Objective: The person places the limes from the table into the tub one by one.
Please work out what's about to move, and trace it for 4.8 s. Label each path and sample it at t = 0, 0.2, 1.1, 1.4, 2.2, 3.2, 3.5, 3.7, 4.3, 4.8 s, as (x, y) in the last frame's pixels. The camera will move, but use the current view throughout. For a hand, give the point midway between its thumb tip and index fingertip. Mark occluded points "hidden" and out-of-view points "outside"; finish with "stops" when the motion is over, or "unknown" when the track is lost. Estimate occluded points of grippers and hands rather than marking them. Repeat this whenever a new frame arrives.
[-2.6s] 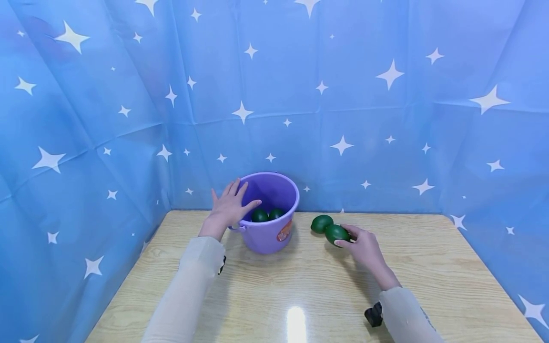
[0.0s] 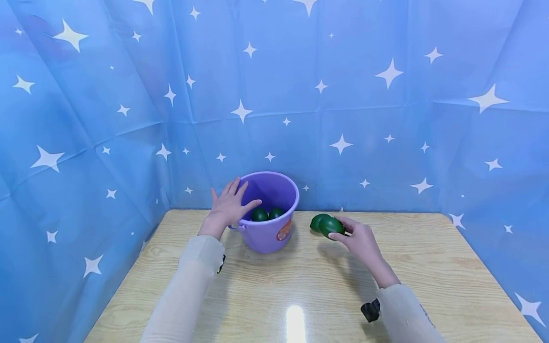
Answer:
green lime: (332, 228) (331, 227) (327, 224) (326, 223) (323, 220) (322, 216) (321, 215) (320, 215) stops
right hand: (338, 225) (338, 225) (334, 222) (334, 221) (332, 218) (330, 215) (329, 214) stops

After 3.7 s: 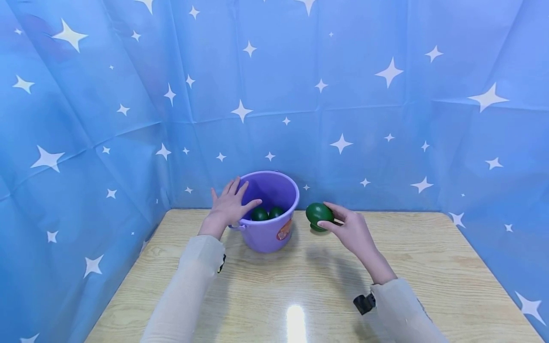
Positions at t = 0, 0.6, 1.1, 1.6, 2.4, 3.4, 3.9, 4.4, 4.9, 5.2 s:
green lime: (320, 214) (318, 212) (317, 211) hidden hidden (308, 205) (303, 204) (299, 202) (296, 201) (294, 201)

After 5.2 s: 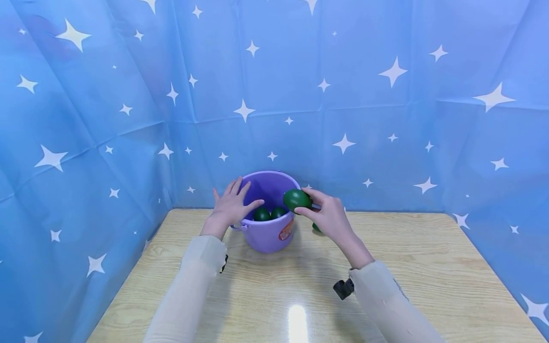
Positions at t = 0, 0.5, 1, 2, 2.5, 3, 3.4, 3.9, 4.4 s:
right hand: (304, 199) (300, 196) (297, 193) (294, 193) (295, 193) (297, 192) (299, 193) (305, 197) (310, 202)

